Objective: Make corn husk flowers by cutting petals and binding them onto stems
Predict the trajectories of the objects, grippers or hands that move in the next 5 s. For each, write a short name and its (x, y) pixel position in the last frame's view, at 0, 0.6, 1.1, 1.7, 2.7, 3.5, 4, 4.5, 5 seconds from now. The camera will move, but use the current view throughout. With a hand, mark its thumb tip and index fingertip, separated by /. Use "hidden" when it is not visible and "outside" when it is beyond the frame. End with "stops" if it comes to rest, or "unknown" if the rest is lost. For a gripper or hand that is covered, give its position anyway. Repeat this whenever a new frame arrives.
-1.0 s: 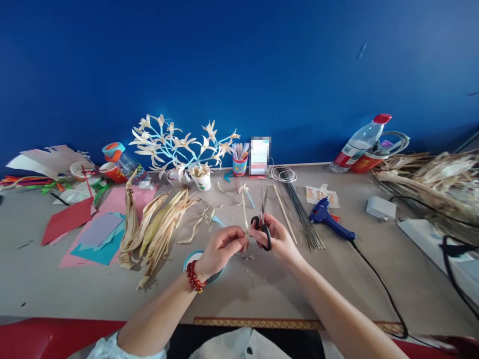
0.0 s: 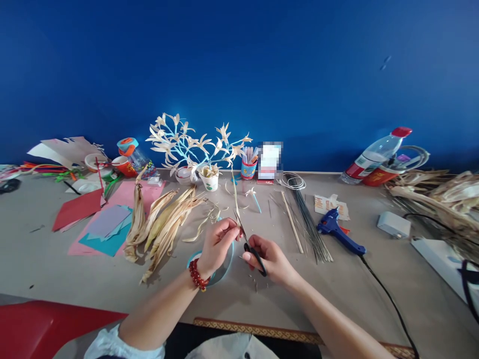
black-handled scissors: (247, 242) (247, 243) (247, 242) (248, 238) (268, 230) (249, 243) stops
long narrow corn husk strip: (235, 197) (235, 198) (234, 196) (225, 200) (220, 207) stops
small corn husk petal: hidden hidden hidden hidden (250, 241) (230, 222) stops
left hand: (238, 227)/(240, 238) (239, 226)/(240, 238) (238, 226)/(239, 238) (236, 227)/(235, 239) (248, 236)/(246, 241) (235, 223)/(236, 227) stops
right hand: (241, 256)/(255, 255) (240, 255)/(255, 255) (240, 254)/(255, 255) (242, 253)/(259, 254) (253, 241)/(259, 237) (243, 257)/(255, 253) (244, 261)/(258, 254) (243, 258)/(260, 255) (244, 256)/(257, 255)

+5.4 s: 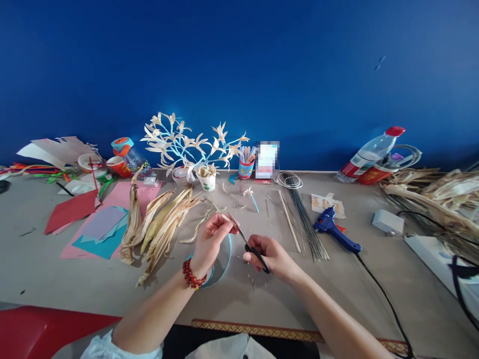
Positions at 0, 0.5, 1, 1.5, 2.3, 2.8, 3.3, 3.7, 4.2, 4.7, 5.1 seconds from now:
black-handled scissors: (247, 243) (250, 241) (248, 243) (249, 243) (263, 232) (266, 232) (269, 232) (254, 235) (247, 243) stops
small corn husk petal: (227, 219) (231, 224) (238, 233) (239, 235) (251, 246) (250, 241) (248, 242) (240, 231) (232, 225) stops
left hand: (232, 222)/(233, 227) (233, 223)/(239, 231) (239, 230)/(239, 239) (238, 230)/(239, 239) (251, 253)/(246, 260) (249, 241)/(248, 246) (248, 237)/(243, 244) (238, 228)/(241, 231) (234, 225)/(235, 230) stops
right hand: (240, 260)/(256, 255) (245, 255)/(258, 253) (243, 257)/(258, 254) (242, 260)/(259, 255) (250, 248)/(257, 237) (252, 245)/(257, 236) (252, 245)/(258, 236) (245, 246)/(255, 245) (241, 257)/(254, 254) (242, 257)/(256, 255) (241, 261)/(257, 255)

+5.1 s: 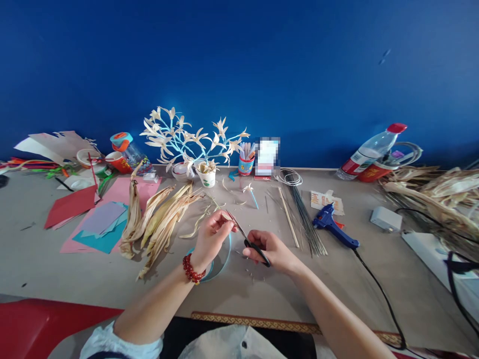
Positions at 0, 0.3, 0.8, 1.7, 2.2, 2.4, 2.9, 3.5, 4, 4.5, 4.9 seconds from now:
black-handled scissors: (248, 239) (247, 239) (252, 226) (250, 231) (245, 237) (244, 238) (244, 237) (254, 229) (258, 219) (262, 223) (261, 225)
small corn husk petal: (229, 218) (228, 217) (231, 219) (240, 230) (237, 226) (237, 227) (238, 227) (237, 227) (243, 233) (250, 242) (249, 241)
left hand: (233, 220)/(233, 226) (233, 220)/(234, 224) (235, 221)/(236, 226) (239, 226)/(240, 236) (234, 223)/(236, 232) (235, 223)/(238, 230) (236, 223)/(239, 230) (238, 224)/(236, 231) (243, 235)/(241, 240) (243, 249)/(244, 250) (243, 248)/(244, 251)
right hand: (240, 256)/(256, 250) (240, 254)/(255, 251) (244, 238)/(257, 238) (243, 240)/(255, 241) (242, 251)/(250, 248) (241, 250)/(250, 248) (239, 250)/(250, 247) (253, 236)/(264, 237) (251, 231)/(258, 230) (252, 242)/(259, 230) (250, 241)/(258, 230)

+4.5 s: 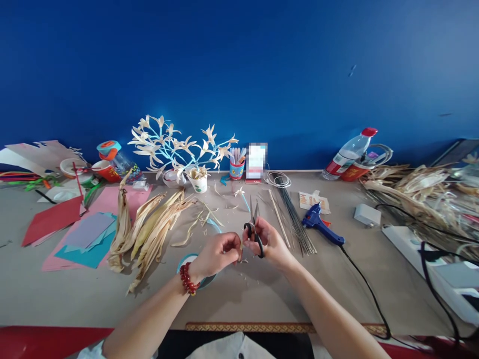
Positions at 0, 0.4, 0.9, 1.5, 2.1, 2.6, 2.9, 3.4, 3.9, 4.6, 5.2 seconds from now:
black-handled scissors: (253, 226) (252, 228) (256, 227) (238, 241) (237, 242) (238, 242) (237, 240) (236, 240) (241, 235) (241, 247) (241, 247)
small corn husk petal: (242, 246) (241, 245) (237, 235) (219, 223) (218, 222) (218, 221) (219, 221) (219, 222) (216, 220) (236, 237) (241, 237)
left hand: (236, 253)/(237, 255) (235, 253)/(236, 255) (240, 239)/(238, 243) (224, 226)/(225, 231) (223, 227)/(223, 231) (224, 226)/(225, 229) (222, 223)/(223, 227) (222, 223)/(222, 226) (222, 223)/(223, 227) (236, 235)/(235, 240) (236, 238)/(240, 241)
right hand: (244, 246)/(251, 233) (241, 245)/(249, 234) (244, 241)/(251, 232) (235, 256)/(247, 250) (235, 258)/(248, 252) (233, 257)/(249, 252) (235, 251)/(243, 251) (232, 252)/(242, 251) (235, 245)/(249, 246) (241, 241)/(243, 240) (244, 239)/(246, 238)

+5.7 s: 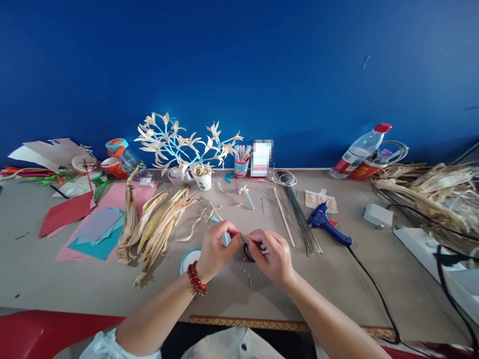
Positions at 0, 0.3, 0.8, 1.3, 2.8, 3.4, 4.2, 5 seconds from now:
left hand: (237, 235)/(238, 239) (236, 231)/(240, 233) (228, 230)/(231, 235) (236, 236)/(237, 243) stops
right hand: (250, 241)/(249, 245) (252, 238)/(251, 243) (253, 241)/(252, 247) (251, 241)/(251, 248) (251, 242)/(253, 246) (250, 239)/(248, 242) (248, 240)/(246, 241) (255, 232)/(254, 235)

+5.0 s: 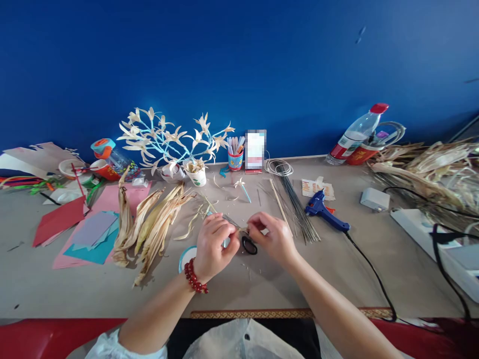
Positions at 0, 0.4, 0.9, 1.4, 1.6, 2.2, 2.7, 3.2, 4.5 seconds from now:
small corn husk petal: (243, 229) (240, 230) (239, 229) (240, 229) (241, 230) (241, 231) (243, 236) (247, 242) (248, 242)
left hand: (234, 232)/(235, 240) (235, 232)/(237, 240) (233, 231)/(235, 239) (233, 232)/(237, 233) (236, 233)/(241, 228) (229, 231)/(234, 229) (238, 240)/(243, 242) (230, 242)/(239, 244) (234, 238)/(239, 239)
right hand: (251, 226)/(251, 229) (245, 234)/(244, 238) (244, 232)/(243, 235) (247, 231)/(245, 225) (250, 235)/(246, 236) (254, 239)/(248, 238) (250, 240)/(244, 241) (263, 227)/(255, 230) (246, 253)/(244, 230)

